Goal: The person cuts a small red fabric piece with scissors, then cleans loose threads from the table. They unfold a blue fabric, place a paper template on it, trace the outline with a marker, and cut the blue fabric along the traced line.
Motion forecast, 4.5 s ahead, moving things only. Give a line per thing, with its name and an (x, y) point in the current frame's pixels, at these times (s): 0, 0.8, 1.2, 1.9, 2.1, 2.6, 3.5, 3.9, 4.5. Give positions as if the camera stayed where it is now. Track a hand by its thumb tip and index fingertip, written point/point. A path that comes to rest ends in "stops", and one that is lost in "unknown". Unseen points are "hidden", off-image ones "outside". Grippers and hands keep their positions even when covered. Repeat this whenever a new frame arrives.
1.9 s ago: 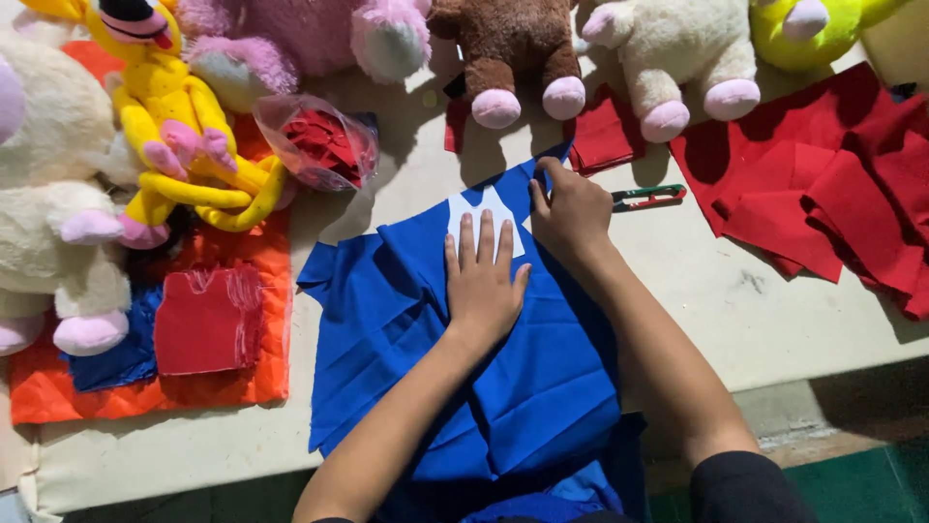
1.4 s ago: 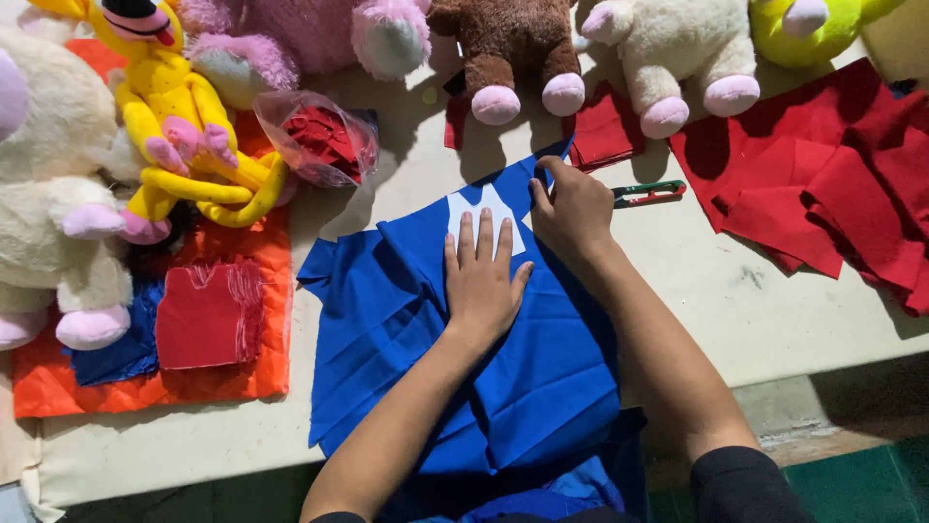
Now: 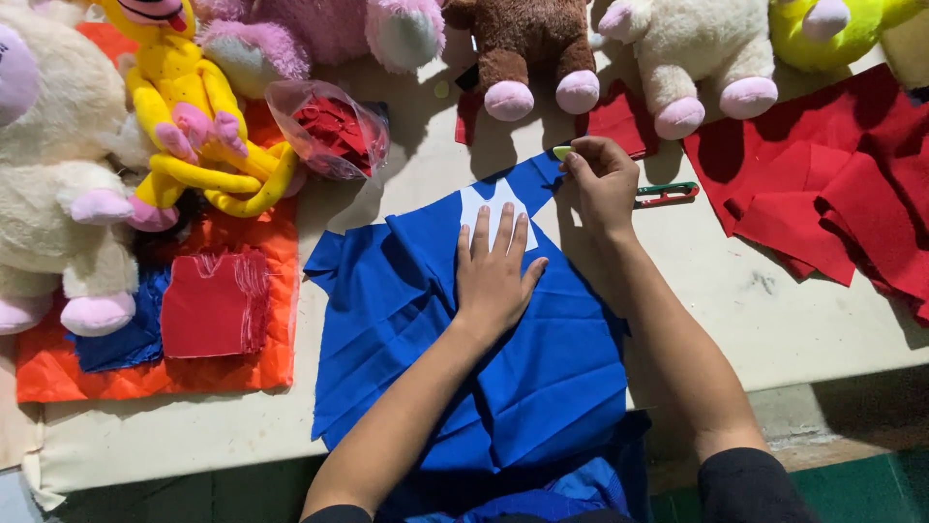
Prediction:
yellow tailor's chalk: (562, 153) (558, 155) (555, 155) (554, 157) (554, 158) (551, 165) (532, 215) (527, 207) (510, 192)
left hand: (546, 259)/(524, 217) (545, 255)/(523, 214) (540, 251)/(522, 214) (521, 241)/(520, 210) (519, 241)/(520, 210) (518, 241)/(517, 207) (522, 234)/(515, 203) (519, 237)/(514, 202) (513, 242)/(512, 207)
right hand: (568, 154)/(571, 141) (565, 157)/(568, 143) (564, 159)/(566, 146) (562, 160)/(564, 146) (563, 160)/(563, 146) (558, 168)/(559, 156) (536, 214)/(530, 206) (533, 204)/(526, 199) (521, 190)/(514, 185)

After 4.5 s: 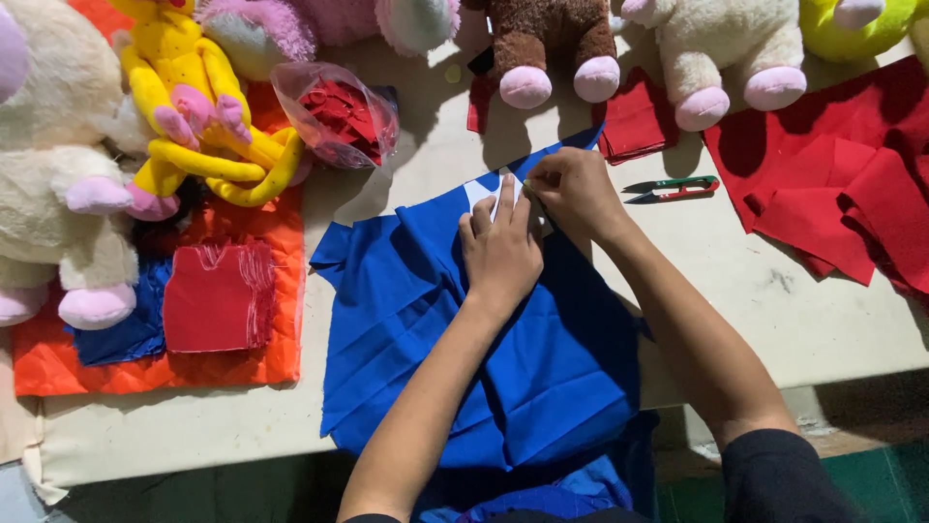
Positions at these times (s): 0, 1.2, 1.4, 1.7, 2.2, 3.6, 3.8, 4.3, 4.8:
yellow tailor's chalk: (524, 185) (523, 179) (508, 170) (510, 164) (551, 192) (553, 223) (554, 224) (570, 218) hidden
left hand: (525, 236)/(525, 200) (529, 238)/(527, 202) (526, 241)/(526, 205) (526, 241)/(525, 205) (534, 228)/(527, 196) (534, 224)/(528, 196) (534, 225)/(529, 196) (524, 223)/(528, 197) (526, 192)/(517, 201)
right hand: (535, 183)/(528, 178) (529, 174)/(521, 166) (520, 166)/(511, 159) (517, 159)/(510, 151) (562, 189)/(552, 183) (557, 218)/(552, 212) (558, 221)/(554, 217) (577, 218)/(567, 213) (564, 227)/(562, 231)

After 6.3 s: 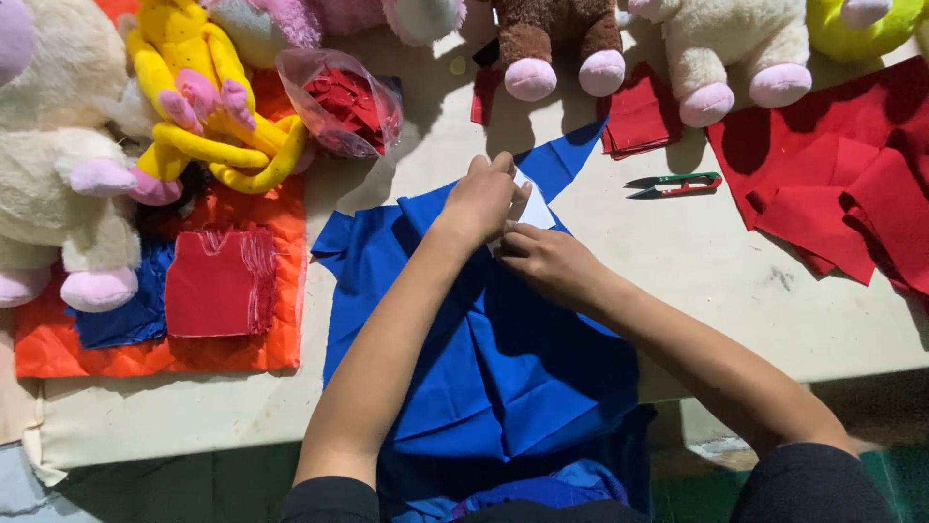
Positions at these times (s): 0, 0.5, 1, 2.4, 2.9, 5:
left hand: (505, 221)/(512, 200) (510, 226)/(517, 203) (509, 223)/(516, 203) (532, 235)/(527, 200) (535, 234)/(529, 223) (538, 234)/(533, 236)
right hand: (504, 253)/(501, 260) (549, 231)/(545, 240) (567, 223)/(564, 230) (497, 170)/(489, 173) (465, 164)/(456, 158) (492, 199)/(496, 183)

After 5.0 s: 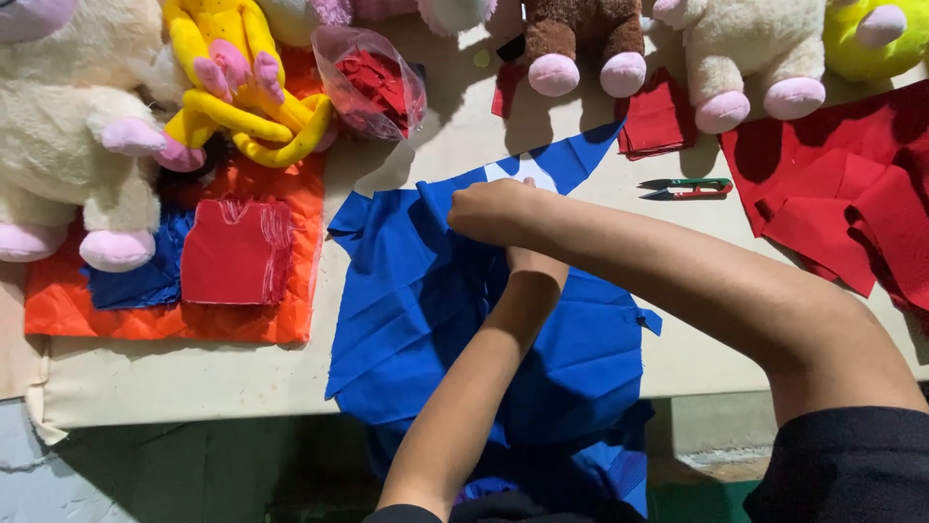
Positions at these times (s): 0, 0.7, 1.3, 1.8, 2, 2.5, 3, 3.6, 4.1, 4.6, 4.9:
white paper template: (524, 193) (526, 194) (528, 193) (528, 199) (527, 199) (528, 200) (526, 199) (435, 195) (499, 201) (521, 198) (523, 196)
yellow tailor's chalk: hidden hidden (500, 154) (518, 162) (507, 160) (508, 171) (516, 170) (564, 156) stops
left hand: (552, 230)/(547, 231) (557, 230)/(550, 229) (557, 210)/(535, 185) (542, 245)/(540, 238) (543, 243)/(539, 241) (550, 234)/(539, 198) (547, 236)/(540, 214) (444, 217)/(440, 215) (523, 236)/(516, 209) (569, 242)/(544, 204) (572, 245)/(547, 204)
right hand: (511, 191)/(515, 176) (475, 228)/(514, 181) (497, 145)/(494, 151) (518, 157)/(521, 156) (506, 152)/(507, 152) (503, 159)/(498, 156) (522, 161)/(518, 162) (567, 154)/(564, 147) stops

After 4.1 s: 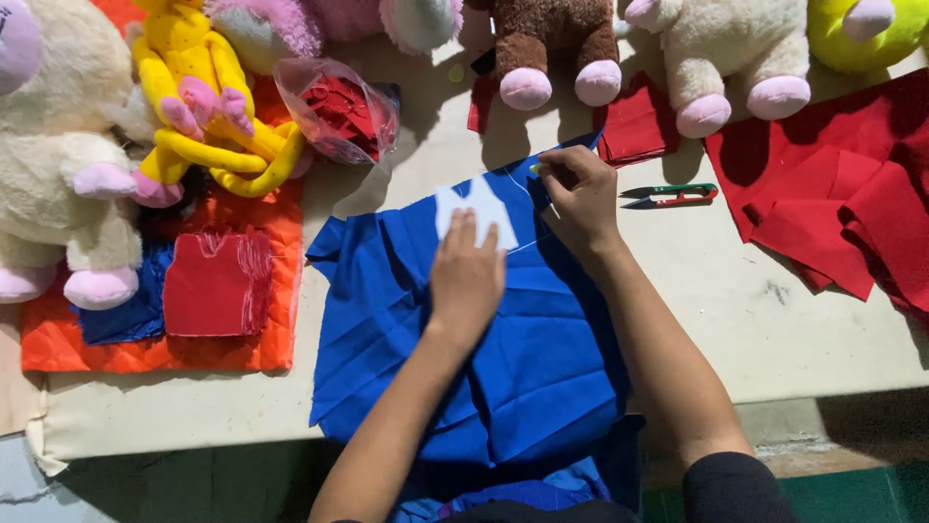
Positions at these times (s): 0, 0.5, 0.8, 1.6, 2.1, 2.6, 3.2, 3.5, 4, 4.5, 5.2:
white paper template: (475, 218) (497, 213) stops
yellow tailor's chalk: (536, 170) (538, 169) (538, 169) (539, 168) (539, 169) (540, 169) (540, 168) (539, 169) (502, 170) (478, 178) hidden
left hand: (500, 252)/(492, 225) (547, 257)/(520, 219) (550, 259)/(523, 219) (548, 256)/(524, 218) (546, 256)/(523, 218) (538, 251)/(523, 217) (499, 224)/(503, 223) (517, 225)/(505, 223) (507, 246)/(504, 241) (495, 247)/(494, 250) (501, 236)/(500, 242)
right hand: (541, 168)/(536, 155) (543, 170)/(539, 155) (543, 169)/(538, 157) (542, 168)/(539, 157) (541, 169)/(538, 156) (543, 168)/(539, 155) (546, 166)/(544, 152) (546, 167)/(543, 153) (513, 171)/(504, 166) (481, 165)/(475, 166) (497, 178)/(491, 188)

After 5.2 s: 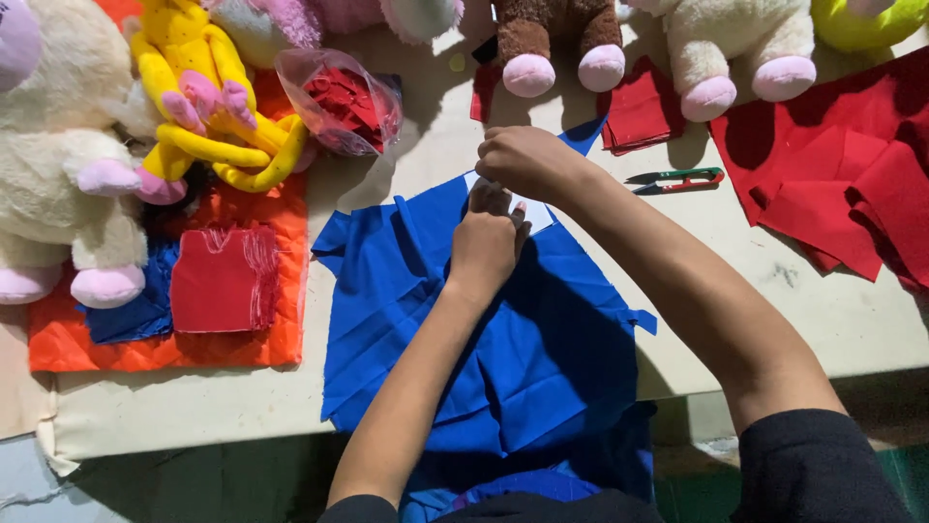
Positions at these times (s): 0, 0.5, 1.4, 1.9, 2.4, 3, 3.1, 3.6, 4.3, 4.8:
white paper template: (508, 205) (513, 203) (550, 218) (520, 184) (638, 235) (640, 252) stops
yellow tailor's chalk: hidden hidden (573, 135) (536, 178) (638, 219) (638, 231) stops
green and red thread snips: (678, 180) (678, 180) (678, 180) (678, 180) (678, 180) (682, 183) (672, 189) (591, 173) (522, 191) (521, 170)
left hand: (508, 224)/(507, 231) (511, 235)/(507, 234) (549, 237)/(532, 163) (513, 177)/(499, 167) (491, 186)/(479, 164) (492, 181)/(475, 155) (500, 174)/(476, 145) (525, 160)/(512, 154) (463, 154)/(476, 125) (490, 176)/(480, 117)
right hand: (503, 166)/(497, 176) (510, 127)/(506, 131) (575, 135)/(575, 123) (540, 174)/(541, 169) (637, 206)/(631, 191) (675, 201)/(676, 173) (671, 207)/(673, 182) (582, 195)/(572, 182) (525, 183)/(528, 222) (515, 180)/(499, 197)

